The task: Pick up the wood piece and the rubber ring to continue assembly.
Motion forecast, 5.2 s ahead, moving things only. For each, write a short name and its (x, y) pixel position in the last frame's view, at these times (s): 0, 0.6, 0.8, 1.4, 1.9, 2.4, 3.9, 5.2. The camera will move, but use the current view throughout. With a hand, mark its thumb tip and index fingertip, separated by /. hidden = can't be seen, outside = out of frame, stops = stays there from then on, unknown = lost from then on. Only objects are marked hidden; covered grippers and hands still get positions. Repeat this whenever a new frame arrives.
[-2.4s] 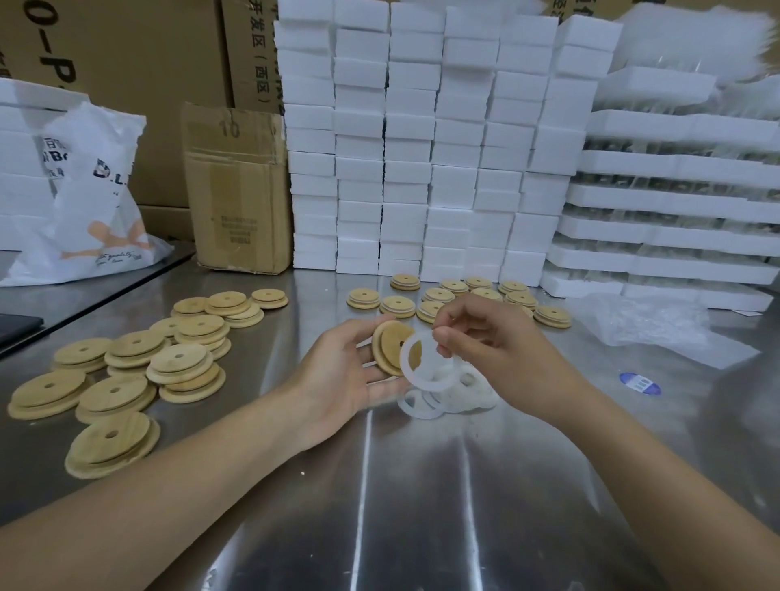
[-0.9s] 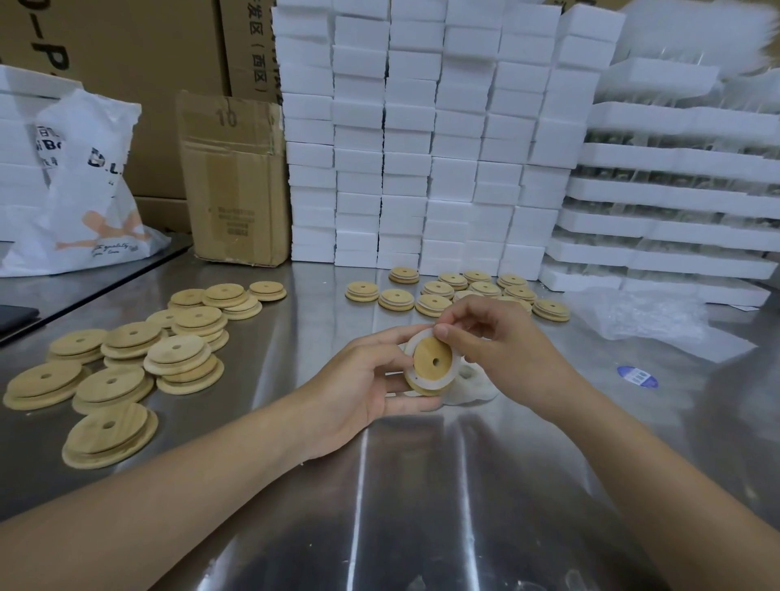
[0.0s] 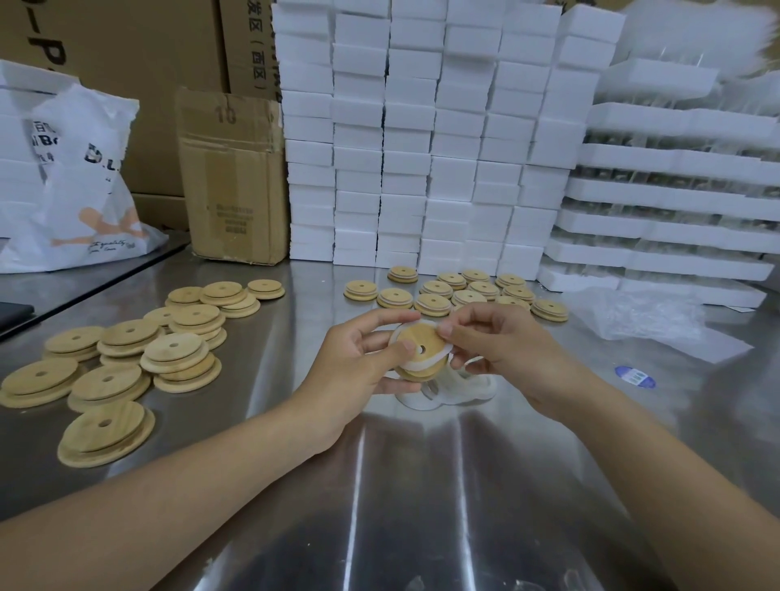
round wooden lid with hole: (420, 350) (401, 335) (400, 330) (398, 317) (399, 341) (403, 349) (393, 337) (393, 339)
translucent white rubber ring: (420, 346) (402, 333) (402, 324) (398, 316) (399, 342) (404, 348) (394, 336) (394, 338)
left hand: (411, 344)/(417, 318) (397, 330)/(403, 305) (391, 324)/(399, 300) (387, 314)/(395, 289) (404, 344)/(417, 306) (407, 341)/(420, 311) (397, 334)/(403, 311) (400, 338)/(405, 318)
right hand: (441, 326)/(443, 338) (424, 336)/(431, 361) (426, 330)/(427, 351) (415, 327)/(413, 350) (427, 344)/(430, 356) (427, 332)/(431, 339) (424, 341)/(436, 346) (413, 347)/(424, 335)

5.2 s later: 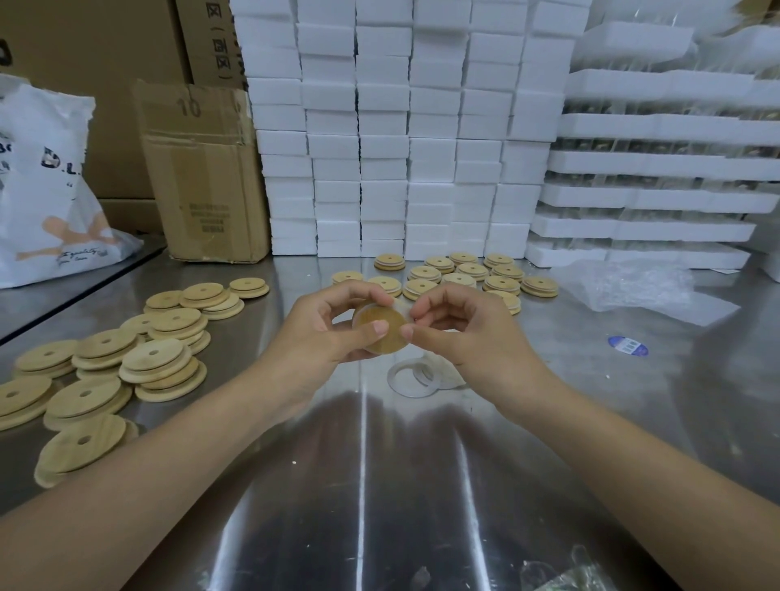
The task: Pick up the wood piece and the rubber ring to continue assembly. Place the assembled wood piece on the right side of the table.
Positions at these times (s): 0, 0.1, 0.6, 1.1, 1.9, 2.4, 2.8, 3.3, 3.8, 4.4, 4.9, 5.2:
round wooden lid with hole: (381, 328) (380, 327) (381, 326) (383, 325) (382, 319) (383, 316) (385, 317) (401, 306) (401, 305) (395, 298) (486, 331) (447, 315)
translucent white rubber ring: (383, 327) (381, 326) (382, 325) (385, 323) (383, 317) (384, 314) (386, 317) (404, 303) (401, 304) (395, 298) (486, 331) (447, 315)
left hand: (389, 327)/(392, 306) (388, 326)/(391, 306) (390, 326)/(393, 307) (388, 325)/(392, 294) (379, 316)/(383, 287) (377, 309)/(378, 286) (375, 311)/(377, 288) (383, 308)/(386, 273) (383, 309)/(384, 299) (384, 312)/(385, 290) (363, 318)/(371, 300) (366, 325)/(376, 310)
right hand: (403, 334)/(413, 321) (402, 334)/(413, 321) (405, 330)/(411, 329) (411, 318)/(419, 316) (404, 333)/(414, 323) (410, 319)/(411, 326) (411, 319)/(420, 322) (402, 321)/(412, 306) (412, 311)/(414, 285) (413, 308)/(416, 286) (497, 322)/(511, 331) (485, 315)/(481, 327)

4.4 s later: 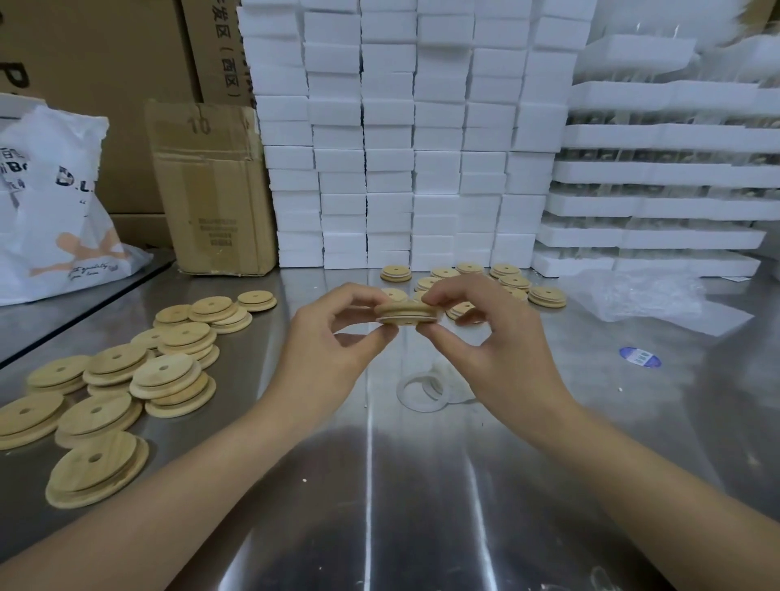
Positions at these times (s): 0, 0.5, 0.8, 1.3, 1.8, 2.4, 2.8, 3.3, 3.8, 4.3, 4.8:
round wooden lid with hole: (406, 313) (496, 344) (456, 328) (456, 328) (456, 328) (456, 328) hidden hidden hidden hidden hidden
translucent white rubber ring: (406, 313) (496, 344) (456, 328) (456, 328) (456, 328) (456, 328) hidden hidden hidden hidden hidden
pale round wooden lid with hole: (166, 374) (166, 374) (166, 374) hidden hidden (338, 395) (374, 423) (394, 351) (410, 368) stops
translucent white rubber ring: (423, 392) (423, 392) (423, 392) (423, 392) (421, 397) (420, 420) (398, 383) (401, 375) (411, 369) stops
left hand: (393, 326)/(395, 305) (371, 332)/(380, 314) (375, 339)/(385, 324) (268, 323)/(286, 330) (299, 332)/(321, 341) (352, 393)/(346, 364) (380, 416)/(390, 374) (382, 332)/(406, 348) (414, 357)/(427, 345) (408, 360)/(424, 352) (408, 350)/(426, 330)
right hand: (423, 323)/(425, 300) (506, 334)/(521, 342) (494, 327)/(490, 339) (472, 346)/(465, 353) (418, 393)/(413, 375) (410, 396)/(418, 397) (407, 356)/(401, 352) (414, 351)/(409, 351) (422, 343)/(420, 347) (423, 341)/(422, 345) (431, 339)/(429, 340)

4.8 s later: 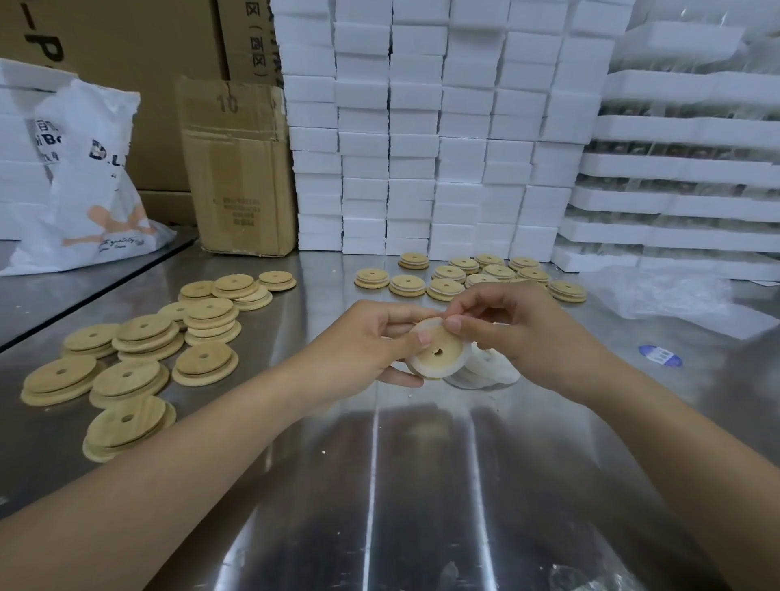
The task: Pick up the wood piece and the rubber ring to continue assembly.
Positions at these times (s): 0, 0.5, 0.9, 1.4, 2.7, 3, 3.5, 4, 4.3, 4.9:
pale round wooden lid with hole: (436, 349) (435, 336) (433, 322) (427, 315) (423, 303) (423, 303) (415, 300) (417, 304) (418, 305) (412, 300)
translucent white rubber ring: (438, 349) (435, 335) (432, 320) (425, 313) (421, 304) (422, 304) (412, 301) (416, 304) (415, 306) (409, 299)
left hand: (428, 334)/(446, 315) (423, 322)/(437, 308) (415, 304)/(429, 292) (407, 296)/(420, 283) (430, 312)/(435, 263) (430, 310)/(432, 262) (423, 308)/(422, 268) (423, 311)/(430, 268) (422, 310)/(429, 265) (420, 302)/(419, 263)
right hand: (452, 324)/(449, 325) (458, 322)/(461, 313) (456, 326)/(466, 309) (441, 328)/(466, 305) (443, 300)/(452, 308) (452, 307)/(461, 313) (445, 294)/(442, 317) (448, 306)/(453, 311) (451, 305)/(458, 312) (439, 306)/(443, 313)

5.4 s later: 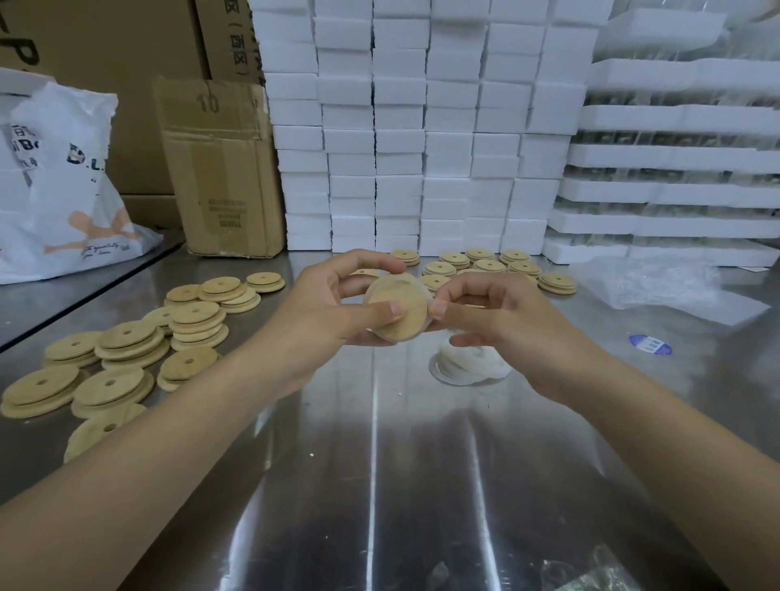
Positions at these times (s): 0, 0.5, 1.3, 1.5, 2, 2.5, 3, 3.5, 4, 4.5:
pale round wooden lid with hole: (397, 307) (409, 300) (423, 275) (423, 277) (420, 288) (418, 301) (422, 282) (433, 296) (434, 294) (425, 290)
translucent white rubber ring: (399, 306) (411, 298) (423, 273) (423, 278) (421, 286) (418, 300) (424, 280) (433, 296) (434, 294) (425, 289)
left hand: (399, 311)/(402, 275) (403, 304)/(398, 271) (406, 289)/(400, 273) (409, 294)/(403, 283) (400, 298)/(403, 291) (402, 308)/(410, 305) (396, 284)/(386, 275) (412, 294)/(424, 293) (416, 283)/(430, 288) (412, 278)/(435, 283)
right hand: (435, 308)/(437, 316) (429, 300)/(435, 279) (449, 285)/(450, 267) (446, 288)/(442, 273) (432, 294)/(442, 265) (444, 301)/(443, 295) (434, 291)/(459, 259) (430, 306)/(442, 281) (441, 307)/(445, 298) (447, 289)/(447, 269)

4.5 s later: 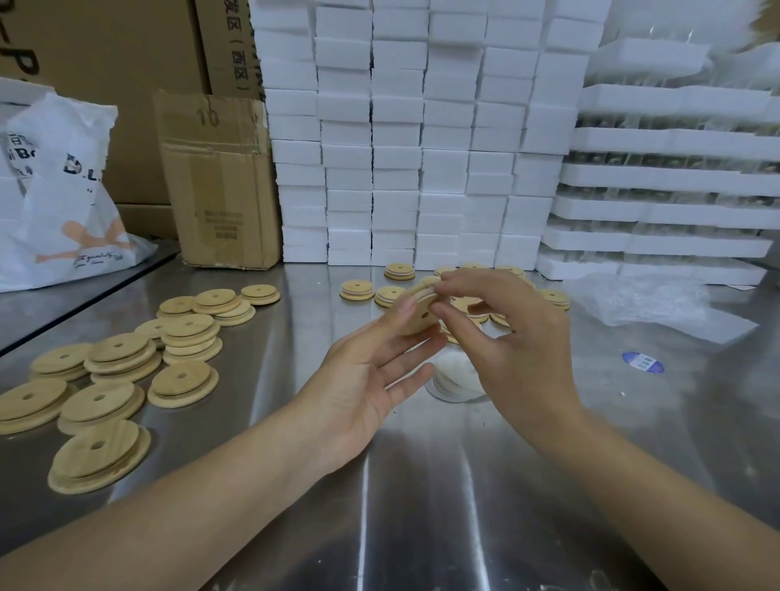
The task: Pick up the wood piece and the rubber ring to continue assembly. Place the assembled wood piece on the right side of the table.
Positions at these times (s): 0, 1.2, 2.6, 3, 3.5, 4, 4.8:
pale round wooden lid with hole: (422, 307) (422, 296) (470, 294) (514, 340) (488, 330) (486, 326) hidden
translucent white rubber ring: (422, 306) (422, 296) (470, 294) (514, 340) (488, 330) (486, 326) hidden
round wooden lid with hole: (183, 384) (183, 384) (183, 384) (183, 384) (184, 386) (265, 364) (381, 369)
translucent white rubber ring: hidden hidden (468, 373) (468, 373) (468, 373) (466, 370) (437, 333)
left hand: (410, 295)/(431, 300) (416, 299)/(429, 287) (387, 299)/(389, 302) (372, 309)/(384, 315) (274, 335)/(276, 344) (322, 342)/(331, 328) (379, 389)/(373, 355)
right hand: (443, 306)/(444, 287) (438, 306)/(450, 275) (471, 314)/(482, 307) (531, 336)/(541, 341) (497, 327)/(503, 331) (471, 355)/(465, 353) (452, 308)/(451, 317)

